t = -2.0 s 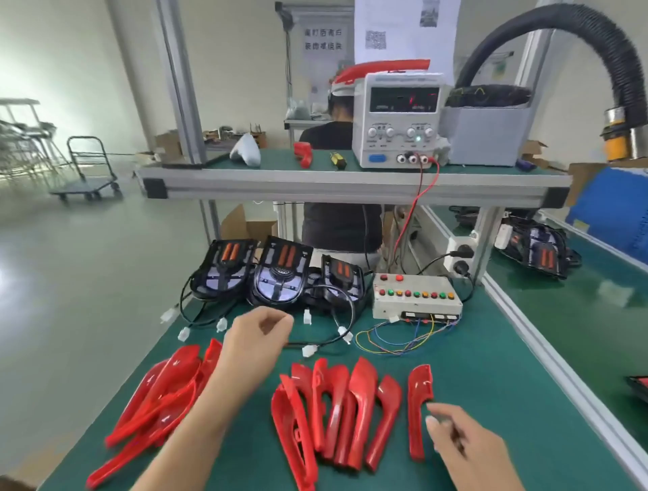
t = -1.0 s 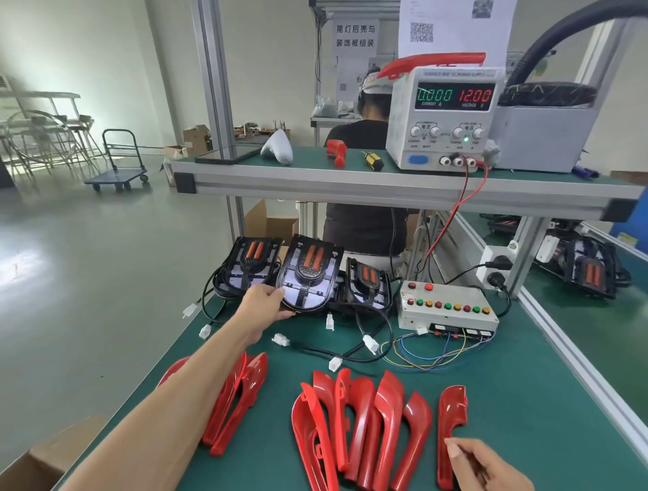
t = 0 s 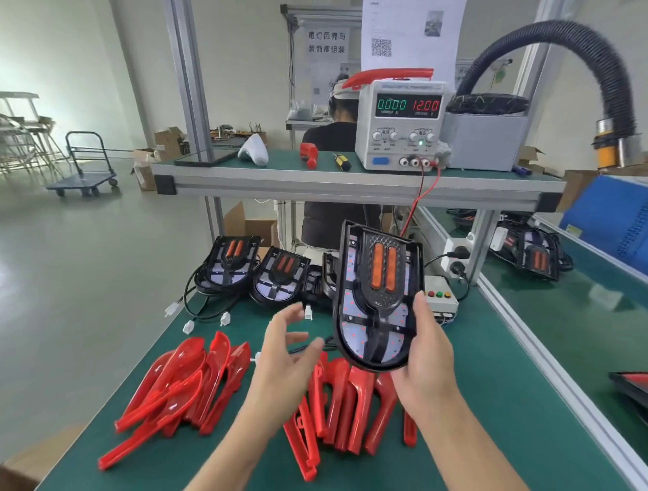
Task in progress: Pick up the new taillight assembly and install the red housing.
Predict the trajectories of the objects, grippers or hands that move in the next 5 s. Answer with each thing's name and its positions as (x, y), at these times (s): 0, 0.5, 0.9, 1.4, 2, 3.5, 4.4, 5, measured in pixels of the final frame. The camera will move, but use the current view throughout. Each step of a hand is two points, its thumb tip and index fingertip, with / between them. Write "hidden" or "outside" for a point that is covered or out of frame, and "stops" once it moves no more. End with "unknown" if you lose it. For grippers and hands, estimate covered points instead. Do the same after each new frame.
black taillight assembly: (379, 295) (426, 272) (395, 280) (379, 380) (369, 406) (436, 417) (443, 398) (450, 415)
red plastic housing piece: (410, 417) (410, 417) (410, 417) (410, 417) (415, 391) (422, 365) (437, 367) (438, 375)
white power plug on black cable: (264, 348) (267, 361) (305, 349) hidden hidden hidden hidden hidden
left hand: (320, 338)/(309, 309) (369, 325)/(370, 317) (392, 338)/(403, 322) (365, 370)/(379, 367) (316, 398)/(339, 371) (409, 309)/(436, 356) (425, 359)/(434, 375) (422, 321)/(445, 389)
right hand: (410, 295)/(379, 285) (465, 277)/(429, 262) (437, 280)/(407, 263) (410, 364)/(381, 361) (403, 354)/(431, 365) (398, 363)/(411, 373) (473, 333)/(461, 330) (456, 379)/(444, 360)

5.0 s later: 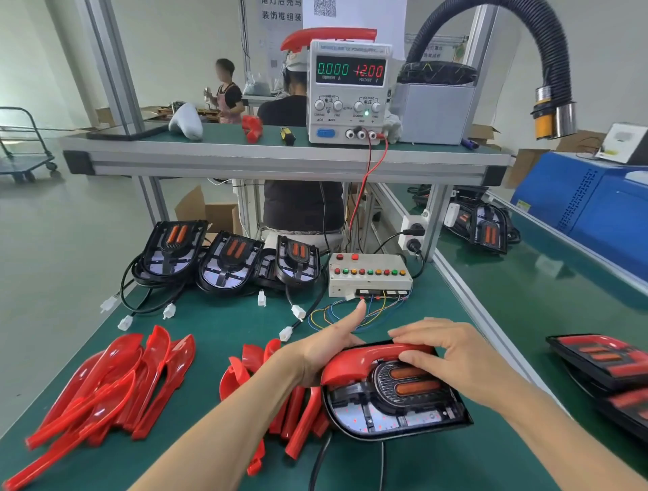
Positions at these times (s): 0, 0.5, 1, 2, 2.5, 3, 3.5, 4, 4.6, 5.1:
black taillight assembly: (395, 393) (387, 397) (377, 404) (400, 374) (379, 406) (373, 409) (367, 402) (367, 403) (364, 408) (379, 416)
red plastic housing piece: (373, 358) (367, 366) (358, 370) (415, 333) (392, 365) (384, 368) (379, 362) (380, 362) (378, 366) (390, 383)
left hand: (368, 301)/(392, 368) (383, 359)/(389, 378) (378, 360)/(379, 381) (373, 363)/(362, 365) (362, 341)/(368, 362) (356, 349)/(347, 349) (347, 340)/(341, 346) (350, 341)/(345, 348) (350, 349)/(341, 348) (368, 356)/(356, 345)
right hand: (401, 357)/(390, 339) (404, 361)/(390, 339) (387, 352)/(371, 351) (445, 365)/(439, 359) (410, 404)/(404, 385) (409, 413)/(394, 383) (401, 411)/(393, 375) (404, 406)/(392, 371) (401, 414)/(381, 380) (355, 338)/(352, 353)

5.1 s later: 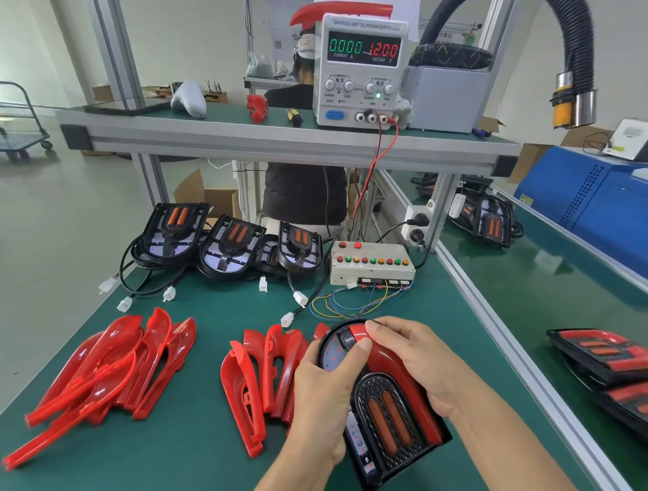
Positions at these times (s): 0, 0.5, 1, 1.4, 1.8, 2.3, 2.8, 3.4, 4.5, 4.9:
black taillight assembly: (383, 403) (380, 400) (383, 402) (383, 398) (382, 390) (379, 383) (396, 379) (413, 389) (413, 369) (417, 371)
red plastic housing piece: (396, 371) (393, 366) (397, 369) (397, 365) (397, 356) (397, 352) (411, 348) (421, 358) (409, 336) (411, 337)
left hand: (374, 344)/(361, 332) (377, 341)/(360, 327) (381, 345)/(366, 331) (383, 341)/(365, 331) (374, 331)/(362, 325) (367, 326)/(357, 324) (366, 307)/(361, 320) (410, 336)/(397, 345) (384, 327)/(387, 338) (387, 320)/(392, 337)
right hand: (360, 325)/(358, 340) (357, 320)/(354, 340) (358, 327)/(355, 336) (361, 326)/(357, 334) (378, 308)/(361, 338) (390, 331)/(380, 352) (405, 326)/(392, 350) (395, 334)/(401, 357) (454, 315)/(423, 331) (461, 318)/(427, 333)

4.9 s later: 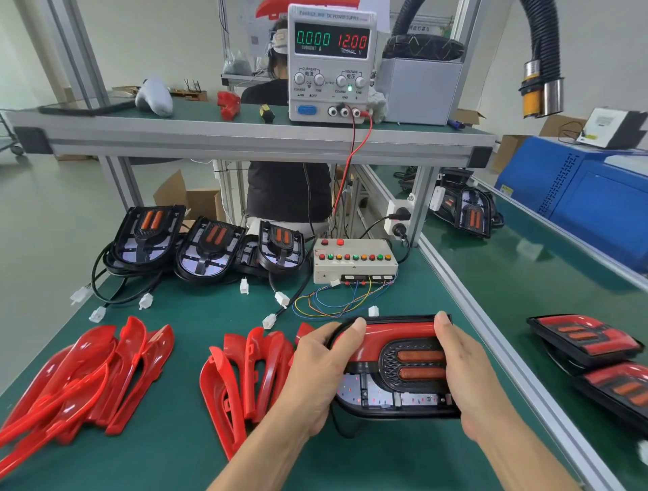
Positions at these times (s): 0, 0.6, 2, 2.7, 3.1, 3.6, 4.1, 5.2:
black taillight assembly: (397, 368) (401, 364) (396, 363) (403, 368) (408, 371) (411, 364) (412, 390) (422, 381)
red plastic housing piece: (391, 333) (393, 329) (385, 328) (397, 332) (400, 335) (402, 324) (392, 336) (434, 359)
red plastic housing piece: (126, 364) (126, 364) (126, 364) (126, 364) (126, 364) (126, 364) (126, 364) (117, 343)
left hand: (365, 318)/(372, 334) (362, 336)/(374, 333) (376, 345)/(367, 331) (358, 338)/(371, 342) (362, 347)/(374, 345) (359, 349)/(368, 325) (357, 348)/(372, 331) (138, 360)/(134, 353)
right hand: (439, 312)/(407, 328) (447, 310)/(412, 328) (440, 312)/(406, 325) (449, 319)/(412, 337) (455, 318)/(416, 338) (449, 319)/(431, 318) (401, 336)/(397, 335) (437, 357)/(431, 366)

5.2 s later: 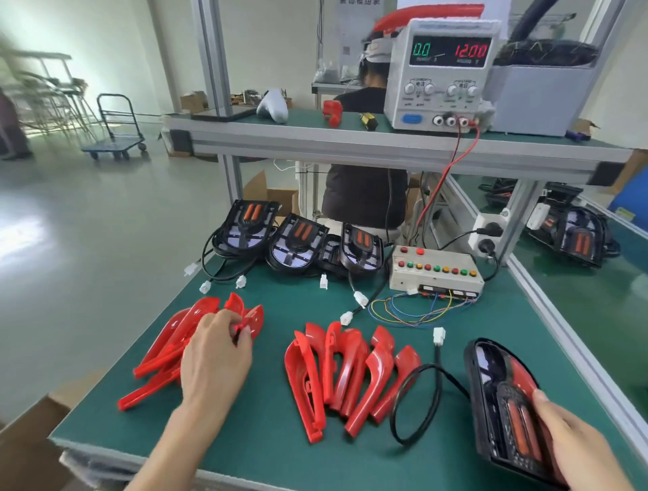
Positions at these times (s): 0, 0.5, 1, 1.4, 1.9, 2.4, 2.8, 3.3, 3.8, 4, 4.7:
black taillight assembly: (511, 410) (507, 408) (502, 407) (498, 405) (486, 401) (485, 405) (481, 405) (476, 404) (479, 393) (477, 373) (481, 377)
red plastic housing piece: (529, 390) (527, 388) (526, 386) (525, 385) (517, 376) (515, 380) (512, 380) (509, 380) (509, 371) (509, 362) (513, 363)
red plastic housing piece: (233, 312) (286, 328) (355, 348) (428, 370) (467, 375) (466, 376) (462, 376) (454, 384) (456, 384) (452, 371) (455, 377)

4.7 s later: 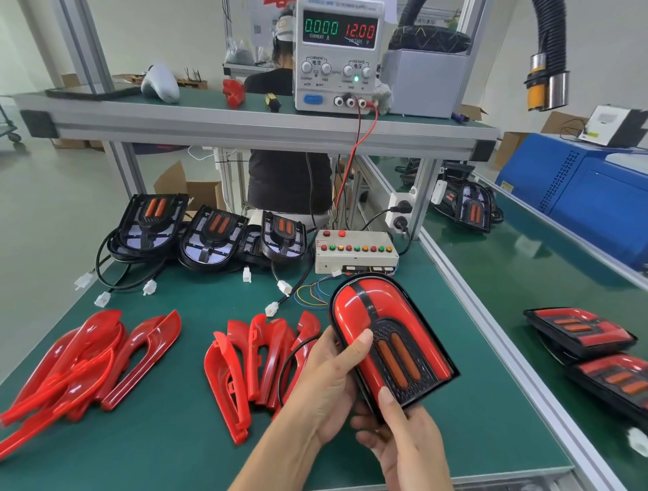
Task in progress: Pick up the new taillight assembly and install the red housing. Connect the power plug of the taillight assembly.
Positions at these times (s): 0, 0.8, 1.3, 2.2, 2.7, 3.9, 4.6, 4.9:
black taillight assembly: (391, 344) (374, 354) (372, 351) (377, 348) (375, 348) (454, 369) (466, 364) (466, 364)
red plastic housing piece: (415, 327) (398, 336) (396, 332) (402, 329) (400, 330) (473, 357) stops
red plastic housing piece: (362, 350) (343, 359) (341, 356) (346, 353) (346, 354) (430, 367) hidden hidden
white power plug on black cable: hidden hidden hidden hidden hidden hidden (374, 294) (395, 293)
left hand: (375, 336)/(372, 325) (337, 319)/(351, 316) (330, 319)/(350, 313) (361, 354)/(366, 343) (368, 369)/(363, 340) (375, 327)/(365, 318) (373, 306)/(366, 304) (356, 297)/(355, 287)
right hand: (376, 398)/(365, 387) (354, 407)/(356, 398) (351, 402)/(355, 403) (361, 411)/(362, 400) (365, 401)/(361, 393) (446, 392)/(431, 443) (378, 307)/(374, 300) (386, 292)/(378, 302)

